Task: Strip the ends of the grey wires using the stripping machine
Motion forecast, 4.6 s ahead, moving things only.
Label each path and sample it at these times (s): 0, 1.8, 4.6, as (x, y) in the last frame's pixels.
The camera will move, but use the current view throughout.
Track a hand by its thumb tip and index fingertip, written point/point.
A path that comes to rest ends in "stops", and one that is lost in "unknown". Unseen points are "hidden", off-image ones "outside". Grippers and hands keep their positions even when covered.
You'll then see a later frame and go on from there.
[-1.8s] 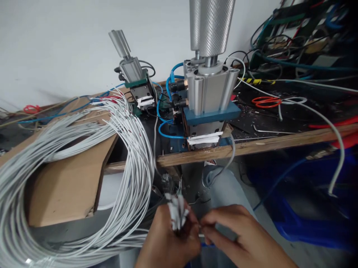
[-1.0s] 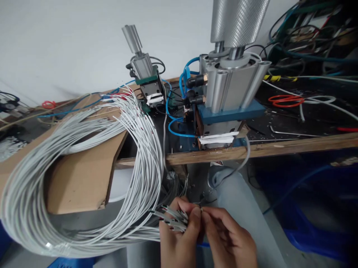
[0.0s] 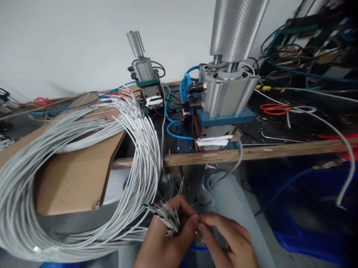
bundle of grey wires: (115, 220) (129, 206) (174, 142)
single grey wire: (198, 229) (205, 223) (199, 169)
left hand: (197, 214)/(195, 226) (206, 192)/(197, 208) (164, 118)/(156, 135)
right hand: (199, 224)/(194, 229) (207, 221)/(198, 218) (214, 151)/(206, 144)

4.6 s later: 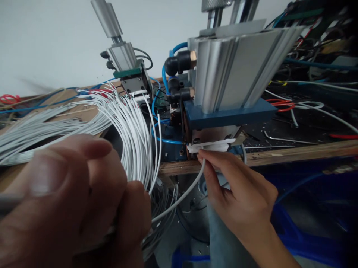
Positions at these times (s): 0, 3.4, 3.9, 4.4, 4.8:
bundle of grey wires: (131, 164) (125, 222) (125, 225) (124, 190) (128, 180)
right hand: (209, 161)/(199, 153) (137, 216)/(150, 187) (142, 219)/(149, 189) (138, 217)/(144, 188) (139, 219)/(144, 186)

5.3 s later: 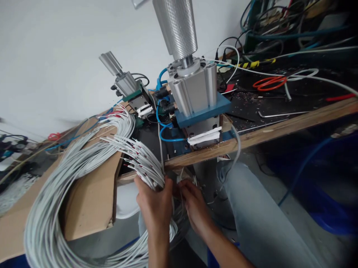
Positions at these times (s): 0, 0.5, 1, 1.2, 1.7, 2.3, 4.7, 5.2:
bundle of grey wires: (150, 175) (151, 174) (152, 176) (152, 176) (153, 176) (153, 178) (93, 203) (89, 201)
left hand: (164, 177)/(150, 172) (165, 175)/(150, 169) (164, 175)/(151, 173) (165, 175)/(152, 171) (165, 175)/(151, 169) (164, 177)/(152, 170) (121, 185)/(122, 183) unknown
right hand: (178, 180)/(173, 186) (190, 196)/(187, 202) (190, 199)/(187, 203) (189, 203)/(186, 208) (185, 217)/(182, 230) (183, 200)/(180, 208) (129, 192)/(120, 196) (74, 174)/(80, 157)

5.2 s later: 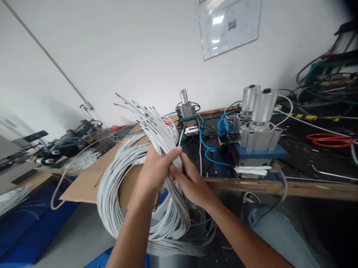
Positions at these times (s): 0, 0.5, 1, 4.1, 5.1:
bundle of grey wires: (171, 182) (160, 183) (170, 190) (167, 203) (138, 195)

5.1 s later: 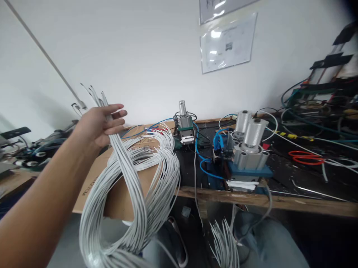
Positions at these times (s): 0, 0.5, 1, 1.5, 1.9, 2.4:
bundle of grey wires: (134, 208) (100, 212) (113, 204) (147, 185) (147, 184) (150, 172)
left hand: (119, 110)/(118, 104) (70, 93)/(62, 82) (44, 89)/(28, 86) (85, 98)/(70, 92) (83, 99)/(66, 92) (71, 91)/(47, 85)

